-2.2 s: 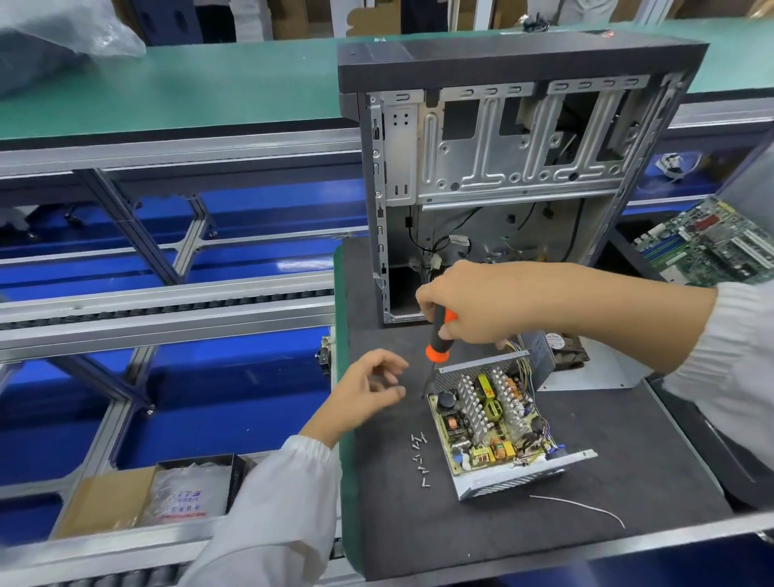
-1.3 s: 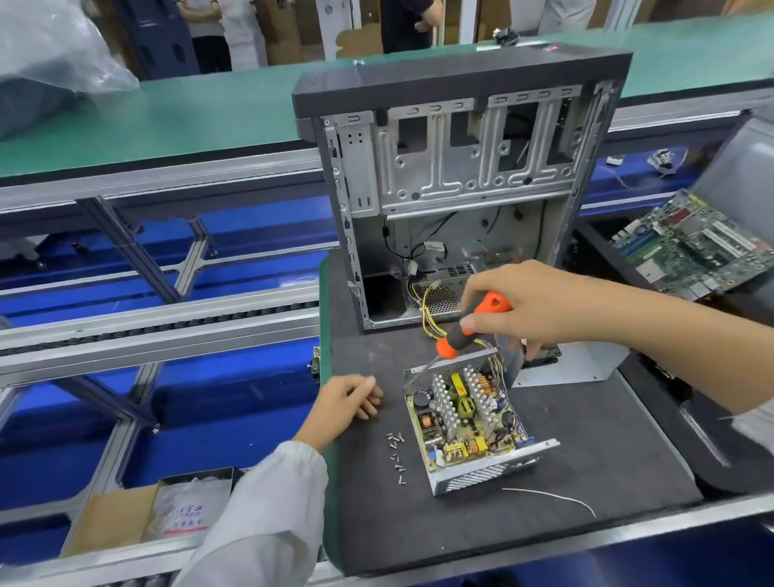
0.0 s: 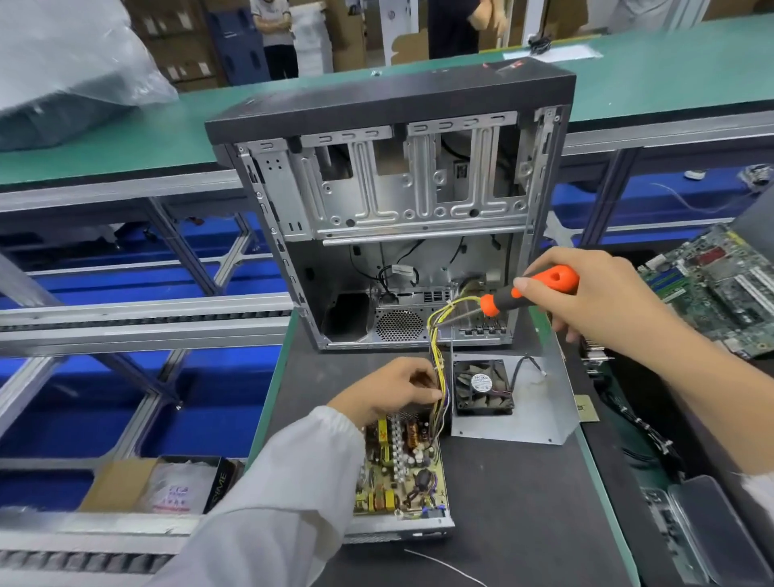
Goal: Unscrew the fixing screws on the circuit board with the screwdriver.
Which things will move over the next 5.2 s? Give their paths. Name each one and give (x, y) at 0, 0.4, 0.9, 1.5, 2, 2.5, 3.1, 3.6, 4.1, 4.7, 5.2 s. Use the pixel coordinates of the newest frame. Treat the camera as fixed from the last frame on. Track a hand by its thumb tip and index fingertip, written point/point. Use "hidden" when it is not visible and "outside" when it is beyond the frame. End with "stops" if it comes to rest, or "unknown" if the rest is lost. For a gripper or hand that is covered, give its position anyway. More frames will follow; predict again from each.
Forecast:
orange and black screwdriver: (498, 301) (489, 293) (470, 341) (476, 379) (463, 388) (458, 384) (452, 383) (440, 386) stops
power supply circuit board with wires: (399, 466) (401, 470) (391, 468) (390, 470) (393, 468) (393, 466) (393, 466) (375, 473) (382, 476) (381, 471) (380, 468)
power supply metal tray: (394, 490) (394, 490) (392, 492) (392, 501) (389, 501) (388, 503) (391, 501) (374, 513) (376, 518) (376, 514) (376, 512)
left hand: (441, 395)/(437, 391) (430, 396)/(441, 403) (472, 500)/(476, 416) (442, 460)/(454, 463) (438, 445)/(448, 451) (430, 447)/(447, 448) (423, 448)/(434, 436) (398, 449)/(417, 450) (396, 451)/(403, 433) (393, 428)/(396, 417) (395, 426)/(395, 418)
right hand: (517, 281)/(524, 285) (517, 256)/(531, 268) (472, 314)/(495, 314) (480, 353)/(500, 350) (453, 370)/(477, 360) (445, 364)/(464, 351) (433, 359)/(473, 351) (424, 368)/(458, 357) (423, 364)/(455, 353) stops

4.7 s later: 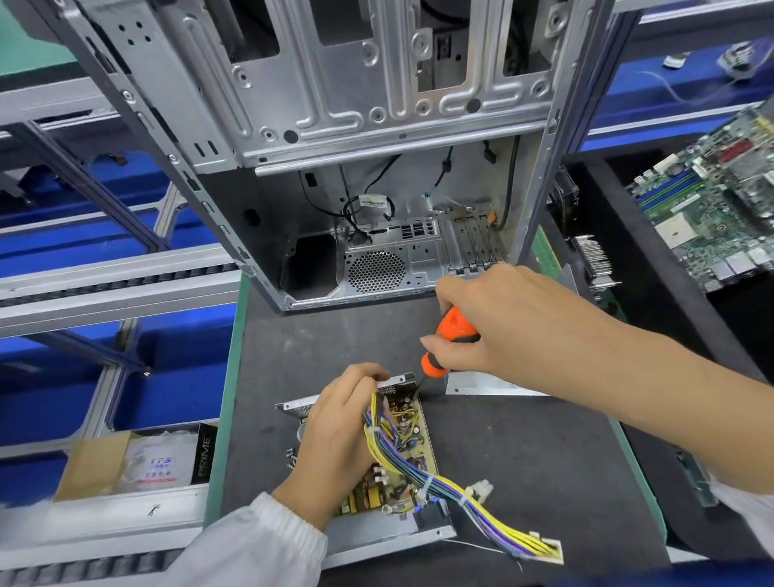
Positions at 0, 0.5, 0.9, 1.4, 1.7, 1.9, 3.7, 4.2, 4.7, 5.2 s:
orange and black screwdriver: (438, 361) (436, 358) (438, 360) (435, 361) (433, 361) (432, 364) (418, 366) (419, 367) (410, 370) (427, 361)
left hand: (384, 403)/(388, 397) (387, 403)/(388, 398) (390, 407)/(391, 400) (391, 413)/(392, 399) (389, 411)/(387, 400) (389, 410)/(389, 401) (390, 409)/(389, 400) (383, 412)/(386, 403) (376, 416)/(381, 410) (376, 413)/(374, 408)
right hand: (416, 337)/(457, 314) (415, 335)/(454, 310) (416, 337)/(456, 313) (412, 337)/(455, 314) (411, 338)/(452, 313) (412, 338)/(454, 314) (389, 338)/(441, 319) (391, 351)/(416, 321) (413, 359)/(391, 360) (426, 351)/(453, 341)

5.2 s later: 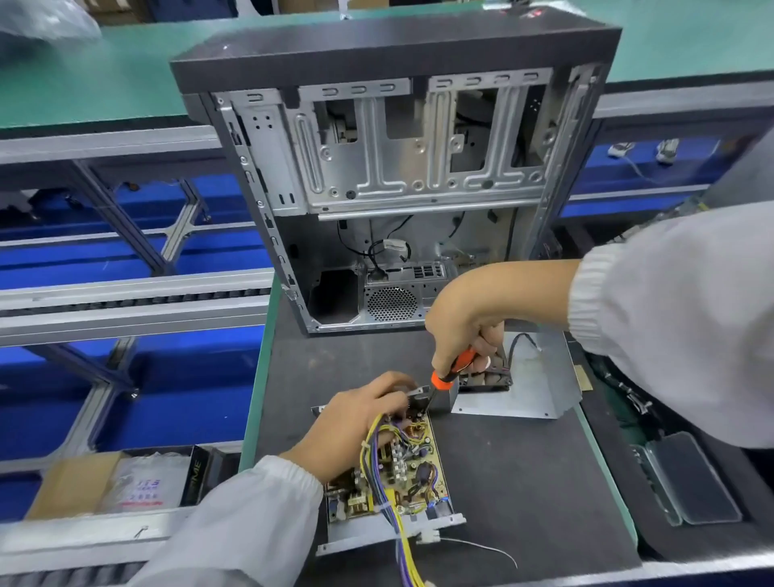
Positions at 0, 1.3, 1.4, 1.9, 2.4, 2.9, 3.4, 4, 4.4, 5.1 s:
orange and black screwdriver: (445, 375) hidden hidden (433, 389) (429, 377) (444, 382) (426, 371) (443, 385) (439, 390) (431, 387)
left hand: (396, 421)/(397, 415) (434, 392)/(438, 375) (436, 392)/(439, 375) (430, 385)/(448, 372) (438, 392)/(431, 368) (440, 394)/(463, 365) (442, 393)/(434, 361) (445, 400)/(448, 381) (436, 384)/(450, 377) (442, 393)/(434, 386)
right hand: (445, 367)/(466, 360) (433, 358)/(413, 356) (411, 362)/(402, 348) (406, 359)/(397, 332) (400, 372)/(424, 330) (447, 370)/(415, 349) (395, 349)/(415, 330) (407, 373)/(435, 344) (432, 366)/(400, 352) (425, 371)/(412, 351)

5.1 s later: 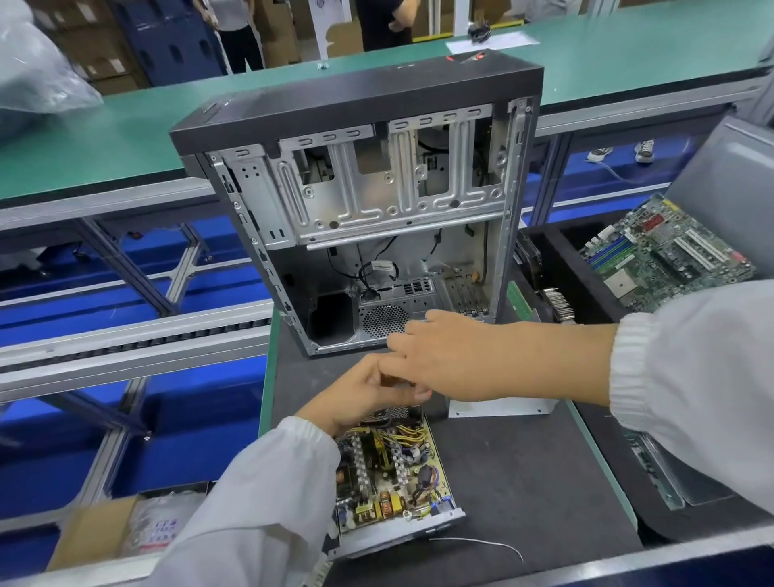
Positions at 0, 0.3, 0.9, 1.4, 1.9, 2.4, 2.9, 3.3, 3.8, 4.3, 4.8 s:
orange and black screwdriver: (420, 391) (416, 377) (430, 382) (424, 392) (415, 373) (425, 380) (424, 389) (422, 387) (422, 387) (416, 383) (431, 369)
left hand: (430, 395)/(425, 391) (432, 404)/(427, 377) (432, 397)/(435, 375) (427, 390)/(428, 378) (442, 397)/(435, 372) (443, 396)/(441, 375) (439, 399)/(436, 365) (441, 400)/(441, 373) (440, 399)/(438, 369) (437, 397)/(439, 368) (408, 400)/(421, 367)
right hand: (412, 376)/(400, 359) (402, 397)/(396, 358) (430, 387)/(406, 362) (422, 368)/(387, 372) (392, 365)/(413, 347) (397, 361)/(415, 348) (407, 361)/(405, 353) (399, 360)/(419, 348) (391, 362)/(414, 351) (398, 366)/(417, 354) (435, 343)/(419, 343)

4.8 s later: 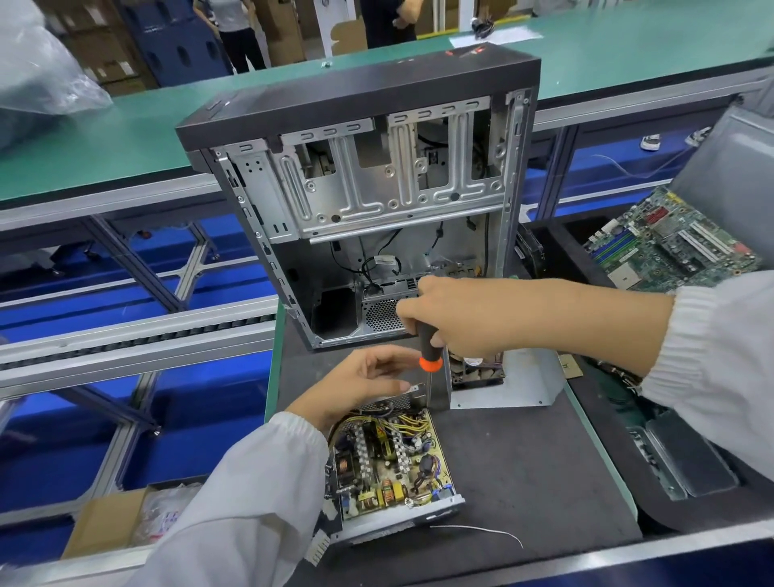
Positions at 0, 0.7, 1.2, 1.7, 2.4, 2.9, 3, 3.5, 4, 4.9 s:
orange and black screwdriver: (431, 358) (464, 358) (488, 385) (482, 388) (479, 389) (466, 384) (458, 386) (407, 379) (407, 425) (376, 351)
power supply circuit board with wires: (389, 464) (389, 464) (389, 464) (389, 464) (389, 464) (389, 464) (389, 464) (389, 464) (379, 466) (360, 418)
power supply metal tray: (393, 489) (393, 489) (393, 489) (393, 489) (393, 489) (393, 489) (393, 489) (393, 489) (397, 491) (371, 450)
left hand: (409, 390)/(422, 358) (436, 402)/(438, 400) (424, 415)/(422, 413) (423, 416)/(425, 409) (434, 410)/(442, 384) (387, 369)/(390, 372) (333, 381)/(334, 385) (319, 468)/(319, 469) (320, 451)/(326, 429) (312, 375)/(327, 373)
right hand: (434, 333)/(418, 333) (451, 336)/(451, 329) (481, 365)/(475, 362) (470, 369)/(468, 365) (464, 372)/(461, 365) (453, 373)/(453, 363) (440, 378)/(444, 363) (390, 404)/(400, 388) (385, 448)/(381, 399) (364, 373)/(379, 368)

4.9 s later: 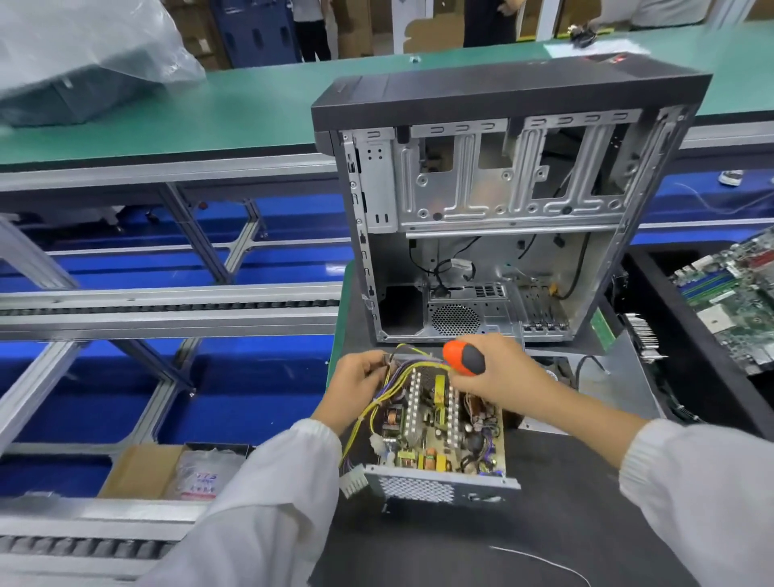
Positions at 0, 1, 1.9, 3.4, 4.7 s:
orange and black screwdriver: (464, 358) (464, 277) (475, 280) (495, 372) (540, 433)
power supply circuit board with wires: (438, 424) (448, 368) (459, 356) (454, 369) (459, 364)
power supply metal tray: (440, 458) (439, 392) (464, 399) (466, 410) (464, 412)
left hand: (383, 369)/(398, 370) (386, 335)/(397, 332) (464, 331)/(418, 323) (461, 347)/(441, 364) (461, 347)/(443, 363)
right hand: (447, 378)/(468, 376) (427, 291)/(434, 284) (457, 295)/(457, 281) (484, 393)/(495, 360) (490, 404)/(505, 383)

